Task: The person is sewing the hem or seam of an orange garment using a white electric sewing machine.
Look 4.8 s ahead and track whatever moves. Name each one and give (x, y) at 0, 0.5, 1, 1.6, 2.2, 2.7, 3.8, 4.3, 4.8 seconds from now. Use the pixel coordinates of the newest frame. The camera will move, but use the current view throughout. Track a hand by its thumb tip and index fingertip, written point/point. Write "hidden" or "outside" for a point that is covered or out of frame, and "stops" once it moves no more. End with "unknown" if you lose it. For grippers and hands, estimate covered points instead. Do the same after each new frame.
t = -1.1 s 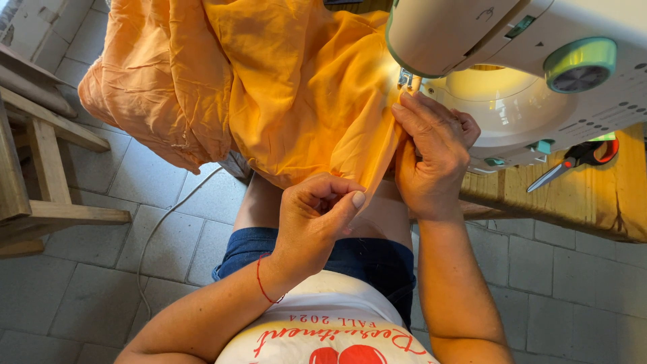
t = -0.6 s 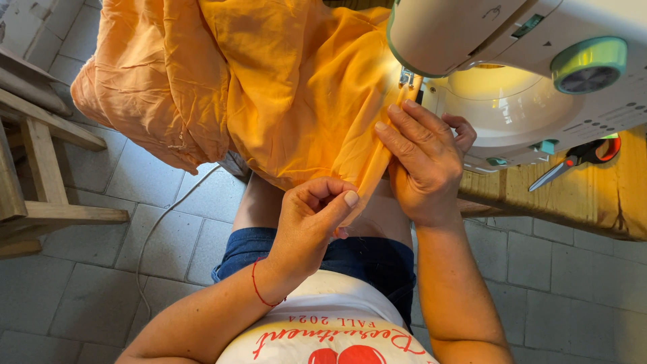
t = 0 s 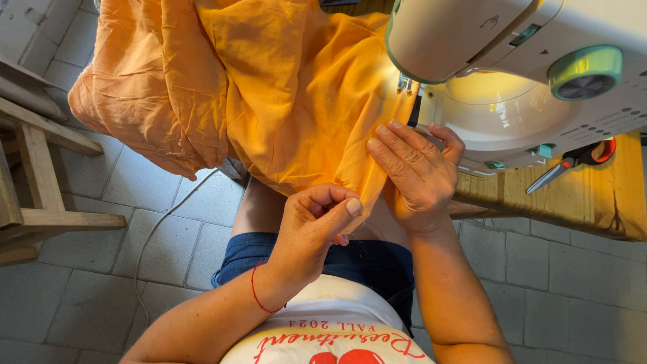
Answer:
orange fabric garment: (253, 98) (253, 100) (251, 103) (254, 86) (256, 74) (255, 72) (260, 65) stops
left hand: (359, 201)/(362, 200) (356, 203)/(359, 200) (353, 214)/(354, 198) (373, 145)/(396, 105) (369, 146)/(399, 105) (365, 144)/(400, 101) (350, 143)/(403, 100) (347, 167)/(400, 106) (349, 157)/(403, 101)
right hand: (372, 148)/(365, 145) (361, 187)/(351, 186) (356, 192)/(352, 186) (385, 203)/(367, 190) (380, 200)/(366, 188) (385, 194)/(369, 185) (390, 183)/(371, 175) (392, 181)/(371, 174) (396, 175)/(373, 170)

